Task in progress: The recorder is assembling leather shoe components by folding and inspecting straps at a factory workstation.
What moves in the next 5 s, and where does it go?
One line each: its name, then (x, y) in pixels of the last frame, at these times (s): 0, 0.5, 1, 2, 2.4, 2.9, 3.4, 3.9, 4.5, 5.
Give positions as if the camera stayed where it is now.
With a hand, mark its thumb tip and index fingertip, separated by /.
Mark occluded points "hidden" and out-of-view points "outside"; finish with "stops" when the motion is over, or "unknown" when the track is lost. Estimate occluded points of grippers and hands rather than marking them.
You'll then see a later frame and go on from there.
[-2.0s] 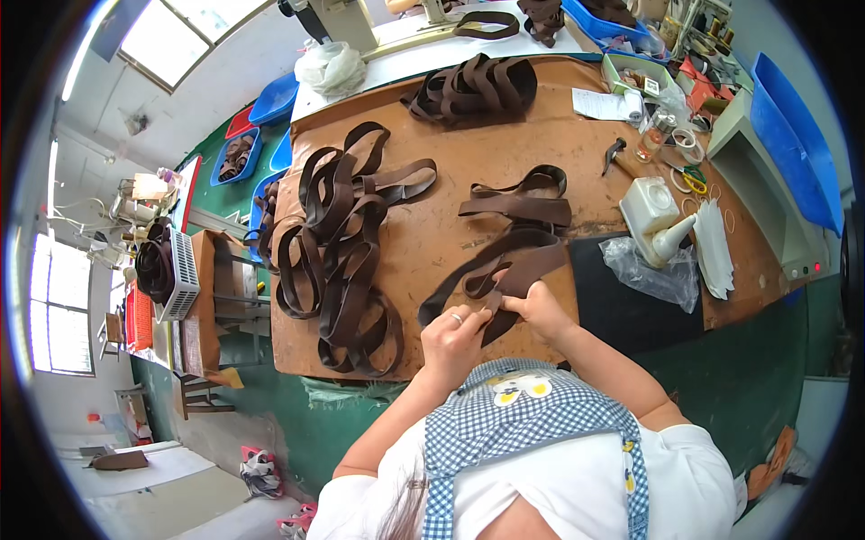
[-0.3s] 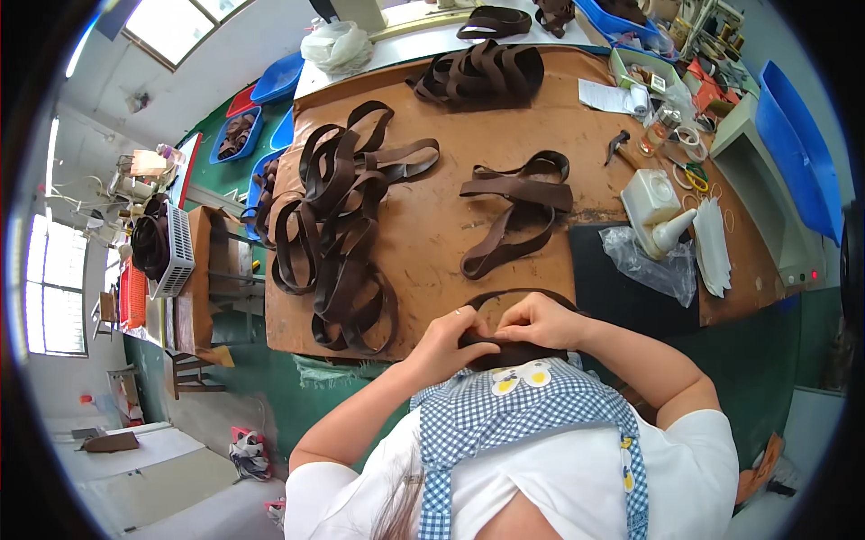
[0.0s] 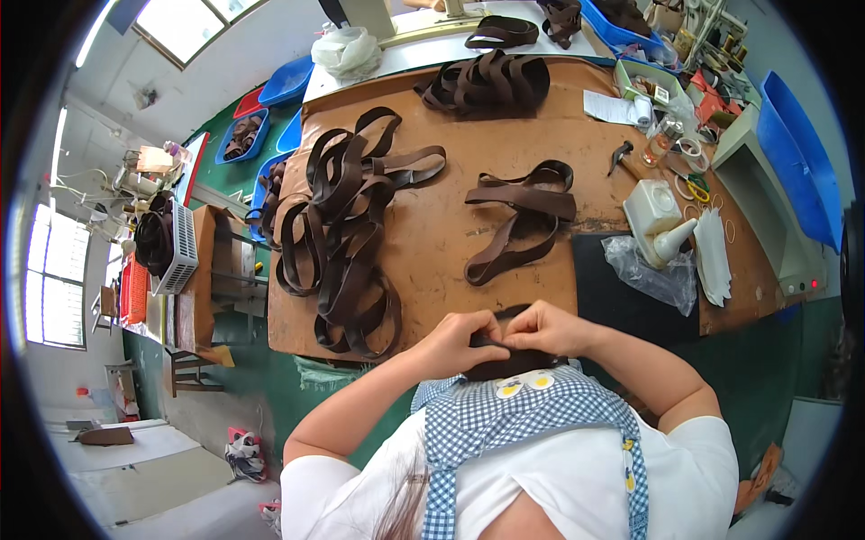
brown leather strap loop: (508, 354) (510, 354) (512, 352) (502, 344) (506, 341) (576, 232) (597, 265) stops
brown leather strap loop: (511, 251) (511, 251) (511, 251) (511, 251) (511, 251) (511, 251) (471, 266) (430, 282) (506, 252) (499, 268)
left hand: (499, 352)/(490, 339) (486, 352)/(477, 338) (494, 352)/(487, 339) (487, 348)/(476, 335) (486, 350)/(478, 335) (536, 218)/(532, 201) (488, 298)/(491, 288) (441, 342)/(447, 327) (480, 295)/(494, 290) (476, 329)/(481, 323)
right hand: (507, 341)/(505, 347) (502, 334)/(500, 339) (500, 343)/(497, 346) (501, 334)/(498, 334) (495, 335)/(492, 336) (576, 291)/(582, 284) (549, 293)/(560, 253) (480, 251)/(489, 244) (502, 285)/(492, 265) (502, 308)/(497, 295)

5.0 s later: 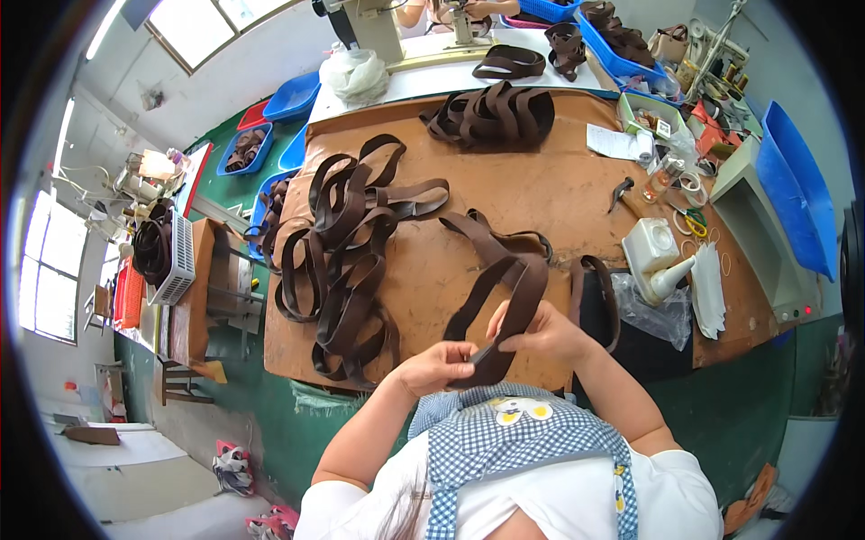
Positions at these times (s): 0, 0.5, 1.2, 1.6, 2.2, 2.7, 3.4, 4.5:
brown leather strap loop: (503, 313) (503, 285) (515, 311) (542, 370) (519, 389) (506, 399) (515, 398) (529, 393)
left hand: (476, 368)/(481, 361) (478, 312)/(474, 302) (488, 340)/(501, 327) (508, 381)/(508, 371) (503, 392)/(497, 381) (507, 385)/(499, 372) (514, 389)/(507, 373) (494, 392)/(485, 380)
right hand: (504, 351)/(499, 338) (514, 285)/(499, 286) (520, 292)/(509, 292) (552, 361)/(545, 376) (523, 378)/(518, 380) (510, 373)/(508, 378) (519, 373)/(516, 376) (504, 381)/(501, 382)

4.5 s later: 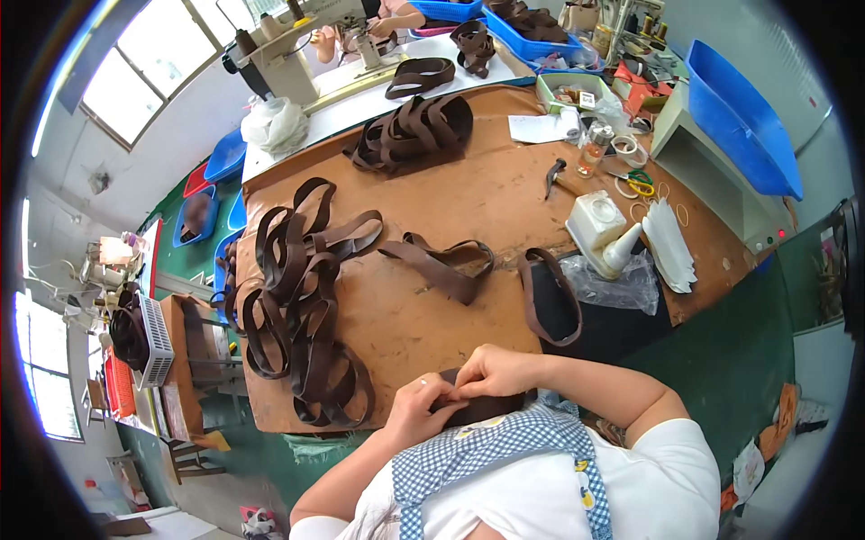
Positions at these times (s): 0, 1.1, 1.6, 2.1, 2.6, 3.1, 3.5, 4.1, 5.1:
brown leather strap loop: (484, 402) (503, 330) (532, 268) (531, 250) stops
brown leather strap loop: (435, 270) (435, 270) (435, 270) (419, 273) (382, 329) (458, 342) (454, 337) (446, 318) (490, 370)
brown leather strap loop: (466, 254) (466, 254) (466, 254) (454, 259) (451, 268) stops
left hand: (460, 406)/(446, 398) (449, 300)/(434, 283) (408, 302)/(412, 299) (422, 284)/(420, 283) (361, 335)/(375, 332) (457, 387)/(468, 366) (450, 397)/(450, 384) (437, 343)/(436, 334) (468, 392)/(464, 384)
right hand: (466, 394)/(465, 394) (537, 367)/(544, 359) (525, 310)/(528, 299) (472, 296)/(471, 295) (422, 288)/(402, 292) (454, 349)/(447, 347) (462, 365)/(455, 360) (464, 302)/(454, 312) (491, 366)/(486, 362)

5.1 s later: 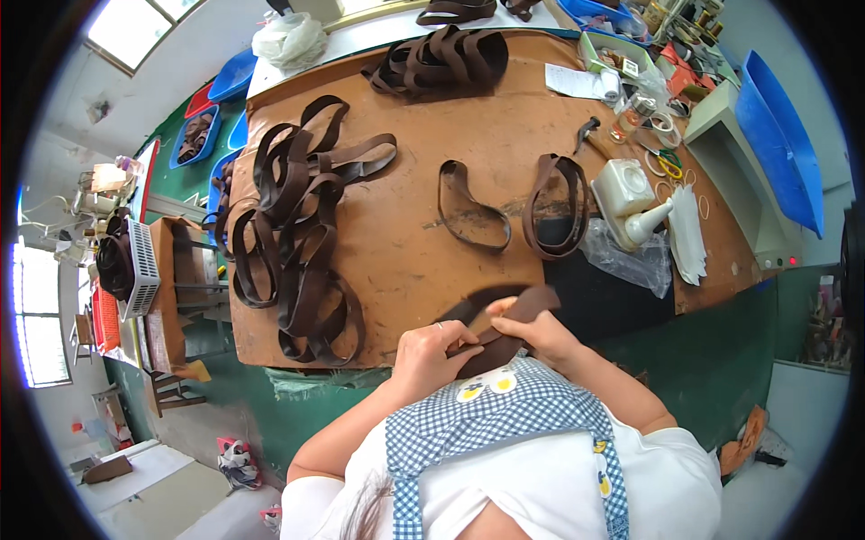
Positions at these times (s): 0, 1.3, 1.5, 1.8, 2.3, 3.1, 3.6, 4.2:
brown leather strap loop: (503, 328) (487, 359) (483, 362) (483, 368) (462, 350) (492, 367) (485, 355) (574, 212)
left hand: (473, 349)/(470, 338) (463, 354)/(454, 343) (464, 355)/(455, 345) (462, 365)/(454, 351) (448, 375)/(438, 357) (463, 365)/(449, 353) (457, 350)/(445, 335) (487, 190)/(476, 196)
right hand: (501, 322)/(494, 316) (492, 335)/(492, 337) (484, 347)/(482, 345) (473, 358)/(471, 358) (473, 353)/(470, 352) (474, 349)/(472, 346) (477, 342)/(475, 340) (544, 277)/(540, 265)

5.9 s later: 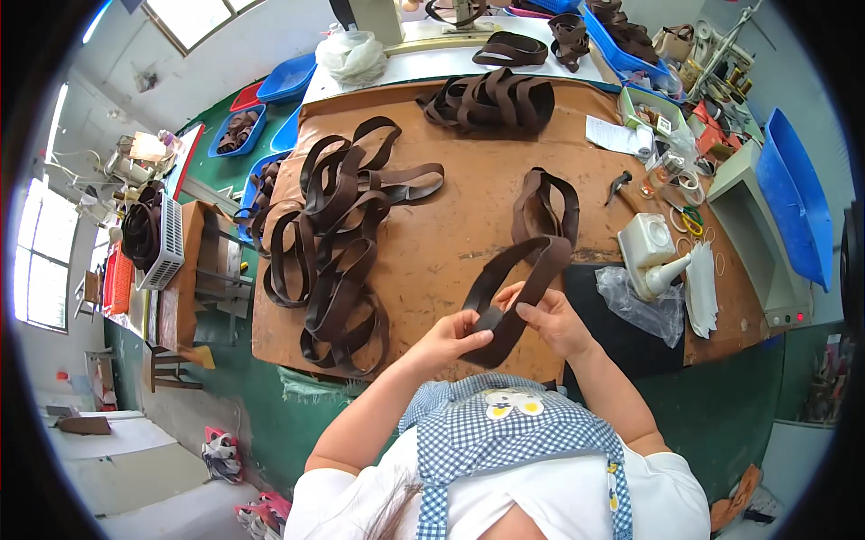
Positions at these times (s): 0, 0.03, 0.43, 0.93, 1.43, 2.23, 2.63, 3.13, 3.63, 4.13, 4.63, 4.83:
brown leather strap loop: (516, 294) (516, 291) (515, 273) (504, 284) (534, 361) (506, 379) (506, 371) (511, 374) (513, 375) (495, 383) (506, 376) (501, 377)
left hand: (486, 336)/(487, 330) (485, 330)/(481, 325) (483, 299)/(477, 293) (480, 328)/(492, 310) (500, 376)/(497, 365) (498, 381)/(488, 367) (498, 375)/(489, 359) (505, 376)/(499, 360) (495, 380)/(487, 366) (482, 385)/(472, 371) (485, 373)/(473, 359) (481, 374)/(469, 359)
right hand: (518, 307)/(508, 306) (516, 305)/(506, 304) (522, 273)/(509, 271) (507, 288)/(503, 282) (550, 385)/(538, 379) (515, 368)/(516, 371) (505, 361)/(503, 365) (519, 362)/(516, 366) (513, 362)/(513, 364) (496, 371)/(493, 372) (494, 358)/(492, 363) (497, 361)/(495, 364)

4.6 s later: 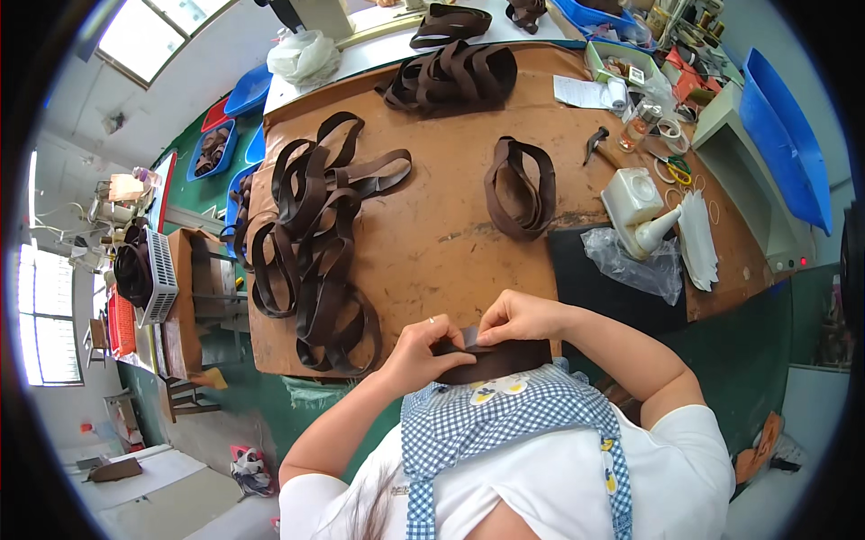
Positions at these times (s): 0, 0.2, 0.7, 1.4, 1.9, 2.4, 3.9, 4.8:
brown leather strap loop: (497, 359) (492, 361) (467, 336) (466, 315) (471, 340) (472, 343) (500, 353) (478, 304)
left hand: (472, 360)/(458, 347) (469, 361)/(454, 348) (453, 333)/(445, 333) (419, 286)/(414, 285) (451, 332)/(447, 327) (449, 350)/(452, 329) (470, 359)/(475, 349) (423, 317)/(419, 302)
right hand: (479, 344)/(479, 349) (483, 347)/(483, 350) (476, 331)/(475, 334) (489, 304)/(484, 313) (495, 338)/(493, 333) (497, 340)/(494, 337) (487, 342)/(489, 348) (528, 339)/(524, 330)

